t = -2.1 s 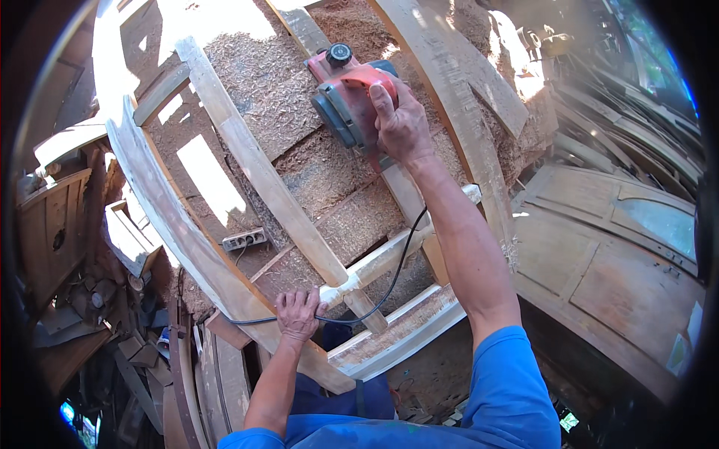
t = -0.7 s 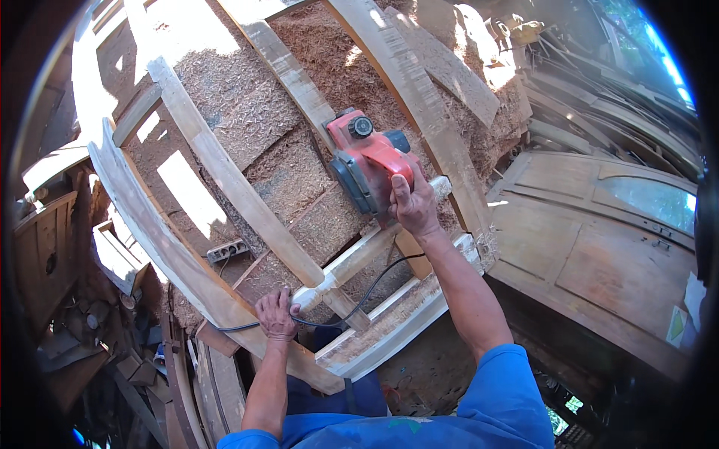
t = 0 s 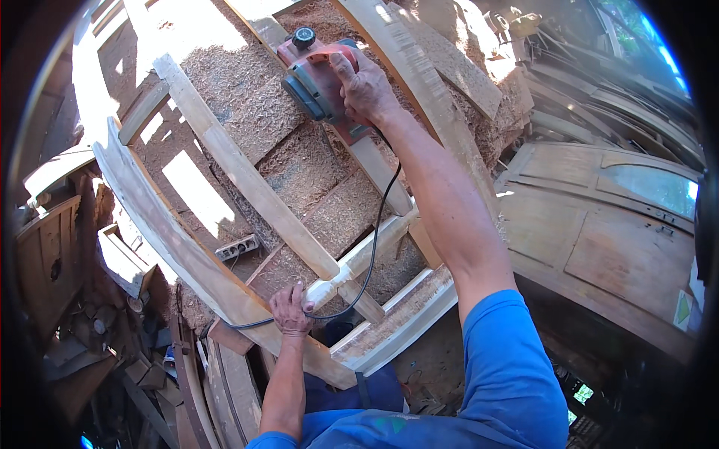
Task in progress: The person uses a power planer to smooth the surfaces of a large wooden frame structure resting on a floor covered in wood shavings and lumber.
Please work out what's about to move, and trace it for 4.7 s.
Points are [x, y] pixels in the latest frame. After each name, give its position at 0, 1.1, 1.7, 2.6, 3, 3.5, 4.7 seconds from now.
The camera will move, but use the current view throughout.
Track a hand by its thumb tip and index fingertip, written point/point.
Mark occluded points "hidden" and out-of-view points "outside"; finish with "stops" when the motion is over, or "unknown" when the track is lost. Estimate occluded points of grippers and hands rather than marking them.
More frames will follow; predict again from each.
red electric power planer: [326, 84] [344, 305] [376, 271] [414, 280] [449, 285] [446, 260] [418, 205]
black power cord: [355, 301] [247, 330] [244, 339] [281, 333] [380, 316] [379, 318] [367, 310]
left hand: [312, 301]/[300, 283] [250, 262]/[240, 247] [247, 262]/[239, 254] [246, 264]/[238, 250] [344, 260]/[337, 242] [338, 259]/[335, 245] [338, 258]/[333, 245]
right hand: [333, 58]/[338, 55] [338, 337]/[356, 316] [376, 290]/[394, 279] [416, 299]/[432, 284] [452, 309]/[461, 292] [445, 286]/[461, 260] [410, 227]/[422, 194]

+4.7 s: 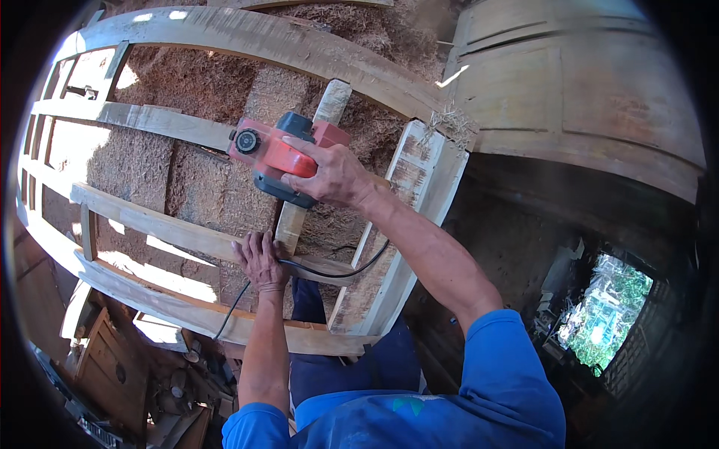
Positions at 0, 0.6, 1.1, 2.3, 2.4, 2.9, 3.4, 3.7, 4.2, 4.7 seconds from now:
red electric power planer: [286, 157] [406, 202] [370, 188] [376, 173] [410, 193] [397, 205] [383, 245] [374, 304] [359, 302] [359, 289]
black power cord: [335, 276] [357, 270] [351, 263] [347, 263] [361, 273] [351, 276] [341, 350] [339, 374] [331, 371] [340, 369]
left hand: [277, 242]/[267, 233] [282, 242]/[269, 230] [280, 242]/[269, 232] [277, 243]/[266, 232] [277, 244]/[265, 232] [280, 243]/[264, 228] [251, 371]/[238, 358] [262, 368]/[268, 358] [277, 346]/[284, 328] [280, 346]/[287, 331]
right hand: [288, 186]/[287, 142] [427, 230]/[428, 196] [390, 214]/[385, 179] [385, 195]/[388, 156] [427, 218]/[431, 187] [409, 228]/[415, 197] [387, 277]/[396, 241] [383, 332]/[394, 306] [360, 333]/[384, 299] [367, 322]/[380, 286]

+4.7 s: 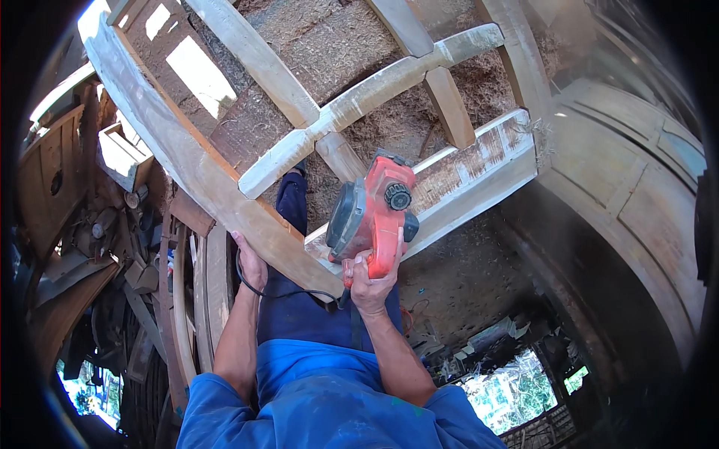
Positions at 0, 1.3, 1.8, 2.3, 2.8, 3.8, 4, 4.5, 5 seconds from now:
red electric power planer: [374, 219] [348, 176] [326, 158] [323, 173] [279, 214] [304, 160] [310, 153] [345, 124] [362, 117]
black power cord: [281, 295] [297, 284] [301, 277] [254, 283] [185, 208] [176, 191] [176, 191] [183, 202] [187, 201]
left hand: [234, 233]/[249, 222] [237, 232]/[254, 219] [237, 232]/[256, 217] [150, 250]/[172, 227] [192, 118]/[189, 93] [201, 123]/[196, 106] stops
right hand: [359, 260]/[398, 230] [355, 228]/[371, 171] [341, 206]/[343, 144] [316, 228]/[349, 177] [248, 259]/[290, 238] [274, 194]/[303, 186] [283, 185]/[312, 179] [324, 152]/[338, 152] [342, 138]/[369, 136]

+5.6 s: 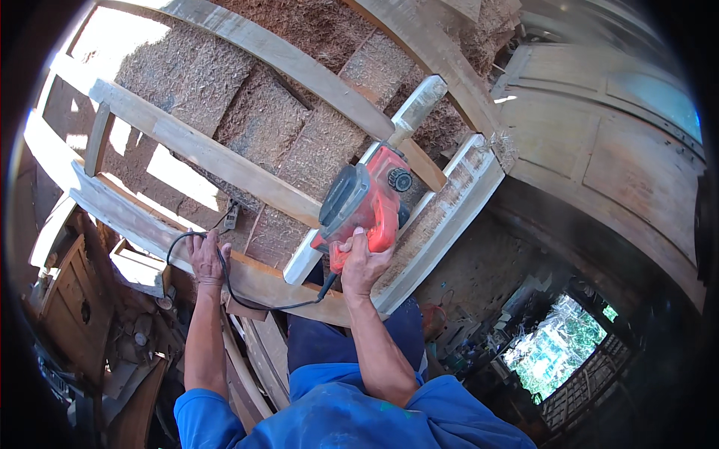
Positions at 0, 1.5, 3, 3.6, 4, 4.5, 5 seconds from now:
red electric power planer: [365, 204] [399, 134] [407, 249] [254, 118] [255, 115] [266, 121] [266, 121]
black power cord: [249, 306] [281, 284] [343, 316] [326, 279] [320, 302] [336, 294] [336, 294]
left hand: [229, 241]/[213, 229] [230, 244]/[215, 230] [345, 329]/[341, 325] [363, 326]/[362, 322] [345, 299]/[343, 294] [298, 196]/[259, 192] [290, 196]/[264, 194]
right hand: [360, 228]/[371, 217] [409, 146]/[418, 138] [403, 266]/[407, 249] [258, 120]/[255, 107] [278, 125]/[276, 93] [452, 239]/[438, 234] [449, 236]/[428, 229]

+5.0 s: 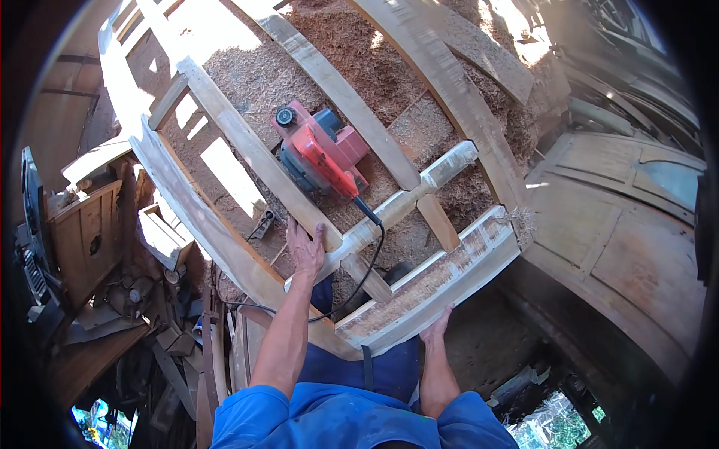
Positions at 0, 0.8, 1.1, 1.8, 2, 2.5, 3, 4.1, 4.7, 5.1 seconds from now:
red electric power planer: [320, 154] [320, 154] [320, 154] [320, 154] [320, 154] [325, 157] [362, 177] [361, 257] [372, 236] [392, 222]
left hand: [326, 223]/[304, 214] [330, 230]/[302, 218] [331, 231]/[304, 220] [348, 245]/[305, 215] [344, 239]/[304, 217] [340, 229]/[309, 215] [324, 225]/[310, 219] [292, 226]/[294, 215] [315, 161]/[306, 145] [312, 164]/[303, 147]
right hand: [455, 304]/[438, 293] [447, 302]/[440, 301] [448, 302]/[442, 302] [449, 300]/[442, 300] [449, 299]/[450, 298] [310, 148]/[330, 132] [357, 203]/[373, 192] [356, 279]/[356, 278] [382, 248]/[373, 250] [403, 230]/[397, 237]

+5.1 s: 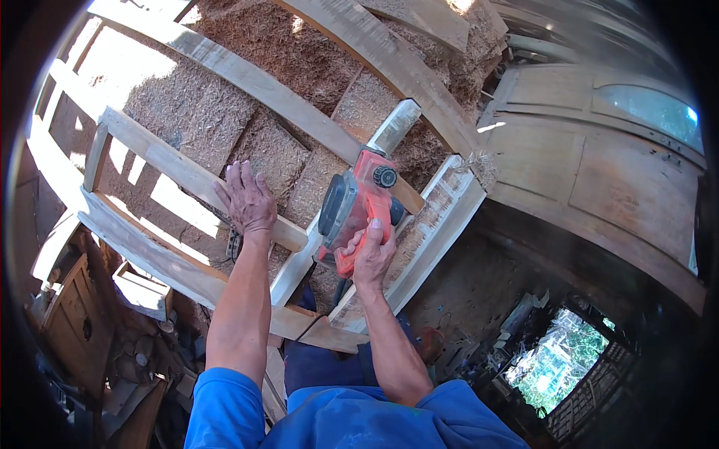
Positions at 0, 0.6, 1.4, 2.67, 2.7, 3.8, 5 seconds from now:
red electric power planer: [359, 210] [369, 183] [354, 158] [243, 77] [254, 79] [416, 200] [291, 104]
left hand: [260, 175]/[246, 161] [262, 177]/[249, 165] [264, 179]/[253, 166] [266, 176]/[260, 171] [265, 177]/[259, 172] [256, 177]/[252, 174] [264, 178]/[260, 177]
right hand: [375, 218]/[370, 224] [386, 185]/[382, 186] [367, 173]/[369, 176] [224, 49]/[245, 57] [240, 56]/[261, 66] [437, 223]/[438, 217] [288, 102]/[308, 102]

